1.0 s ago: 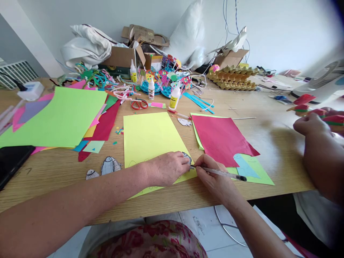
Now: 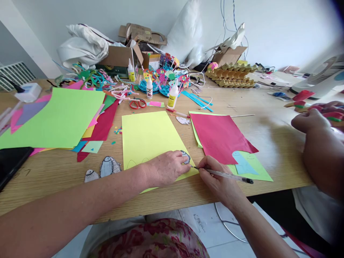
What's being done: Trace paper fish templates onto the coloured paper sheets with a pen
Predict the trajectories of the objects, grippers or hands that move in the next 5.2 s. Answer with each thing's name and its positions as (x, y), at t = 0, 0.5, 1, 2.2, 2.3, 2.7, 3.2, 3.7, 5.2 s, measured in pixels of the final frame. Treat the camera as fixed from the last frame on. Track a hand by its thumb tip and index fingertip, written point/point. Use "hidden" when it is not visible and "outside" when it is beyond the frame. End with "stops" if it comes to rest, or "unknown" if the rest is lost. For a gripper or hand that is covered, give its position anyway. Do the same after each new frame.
clear pen with black cap: (224, 174) (223, 175) (220, 172) (219, 177) (218, 177) (220, 173) (218, 171) (217, 170) (215, 165)
left hand: (182, 171)/(184, 171) (182, 171)/(183, 171) (182, 170)/(184, 172) (181, 169)/(185, 172) (181, 169)/(186, 171) (178, 164)/(186, 171) (177, 162)/(185, 170) (175, 162)/(187, 166) (174, 162)/(188, 164)
right hand: (203, 169)/(201, 171) (202, 169)/(201, 172) (200, 168)/(198, 170) (198, 172)/(197, 175) (197, 172)/(196, 175) (198, 169)/(198, 173) (197, 170)/(196, 172) (196, 168)/(194, 169) (195, 165)/(194, 166)

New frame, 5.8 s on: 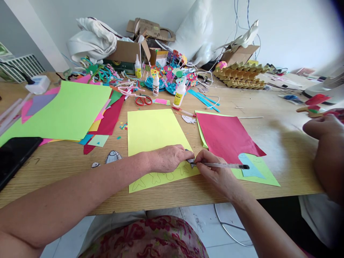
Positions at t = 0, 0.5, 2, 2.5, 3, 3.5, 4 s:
clear pen with black cap: (220, 165) (218, 164) (221, 167) (217, 168) (220, 162) (216, 159) (215, 160)
left hand: (178, 160)/(192, 163) (177, 160)/(191, 162) (176, 160)/(195, 161) (178, 149)/(188, 162) stops
right hand: (199, 164)/(198, 165) (198, 163)/(197, 165) (201, 154)/(201, 154) (199, 154)/(200, 154) (197, 162)/(195, 162) stops

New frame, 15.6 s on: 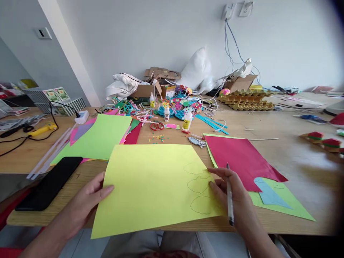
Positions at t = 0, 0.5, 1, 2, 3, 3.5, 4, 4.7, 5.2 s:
clear pen with black cap: (230, 196) (216, 192) (219, 155) (197, 160) (195, 160) (195, 161) (196, 161) (200, 161) (198, 159)
yellow paper sheet: (159, 186) (158, 185) (161, 186) (162, 180) stops
left hand: (115, 186)/(121, 173) (138, 180)/(146, 176) (168, 163)/(173, 168) (168, 161)/(174, 164) (170, 163)/(175, 164) (170, 162)/(175, 164) (170, 162)/(175, 164) (169, 161)/(174, 164) (170, 161)/(176, 162)
right hand: (212, 181)/(213, 172) (207, 183)/(205, 177) (201, 151)/(198, 150) (186, 154)/(185, 156) stops

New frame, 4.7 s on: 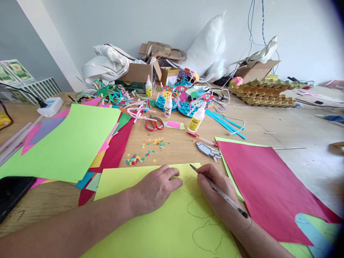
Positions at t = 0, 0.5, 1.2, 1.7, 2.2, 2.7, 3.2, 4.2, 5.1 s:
clear pen with black cap: (219, 191) (215, 185) stops

